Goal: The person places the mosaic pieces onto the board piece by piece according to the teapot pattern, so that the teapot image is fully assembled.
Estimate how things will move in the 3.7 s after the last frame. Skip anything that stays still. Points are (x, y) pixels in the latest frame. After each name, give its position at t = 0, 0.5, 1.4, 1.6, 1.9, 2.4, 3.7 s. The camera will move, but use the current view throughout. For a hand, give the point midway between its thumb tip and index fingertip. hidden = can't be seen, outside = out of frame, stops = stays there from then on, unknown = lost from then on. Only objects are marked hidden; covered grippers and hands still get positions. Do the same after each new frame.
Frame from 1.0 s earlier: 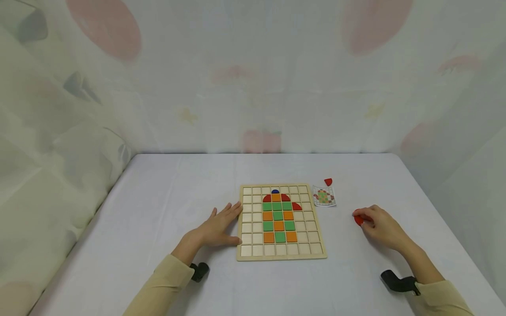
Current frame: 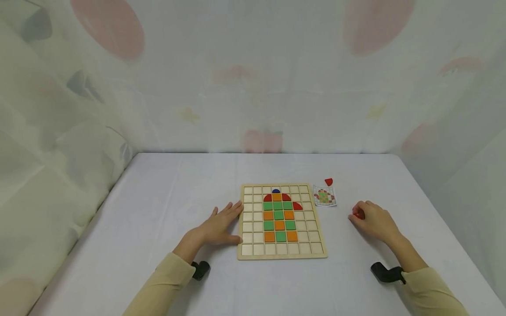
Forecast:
red quarter-circle mosaic piece: (355, 216) (356, 219) (350, 217) (342, 216) (331, 214) (315, 213) hidden
right hand: (349, 218) (352, 221) (345, 220) (337, 219) (324, 217) (307, 216) unknown

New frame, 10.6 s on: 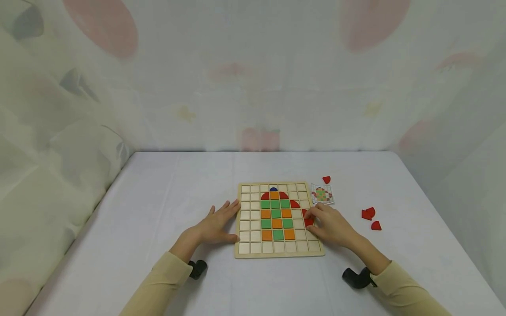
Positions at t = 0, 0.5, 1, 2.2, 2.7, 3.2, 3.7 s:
right hand: (302, 226) (301, 225) (304, 223) (357, 215) (359, 215) (356, 214) (357, 211)

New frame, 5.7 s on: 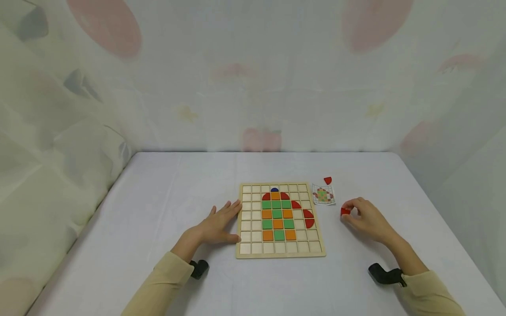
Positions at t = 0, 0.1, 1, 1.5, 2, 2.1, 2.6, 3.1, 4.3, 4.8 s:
red quarter-circle mosaic piece: (345, 211) (342, 212) (306, 230) (302, 232) stops
right hand: (339, 215) (334, 216) (298, 233) (294, 237) (294, 237) (294, 237) (293, 237) (299, 233) (368, 227) (375, 229)

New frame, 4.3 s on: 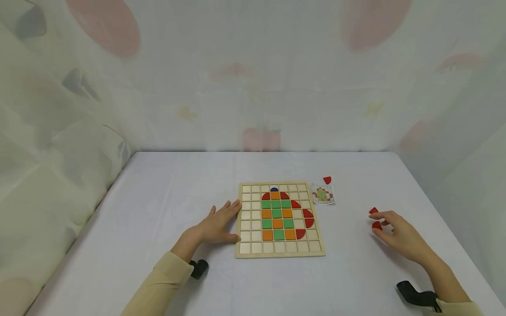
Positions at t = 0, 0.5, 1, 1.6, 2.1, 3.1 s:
red quarter-circle mosaic piece: (377, 226) (377, 226) (375, 225) (372, 223) (372, 223) (346, 215)
right hand: (368, 226) (374, 229) (372, 229) (370, 227) (368, 226) (342, 218)

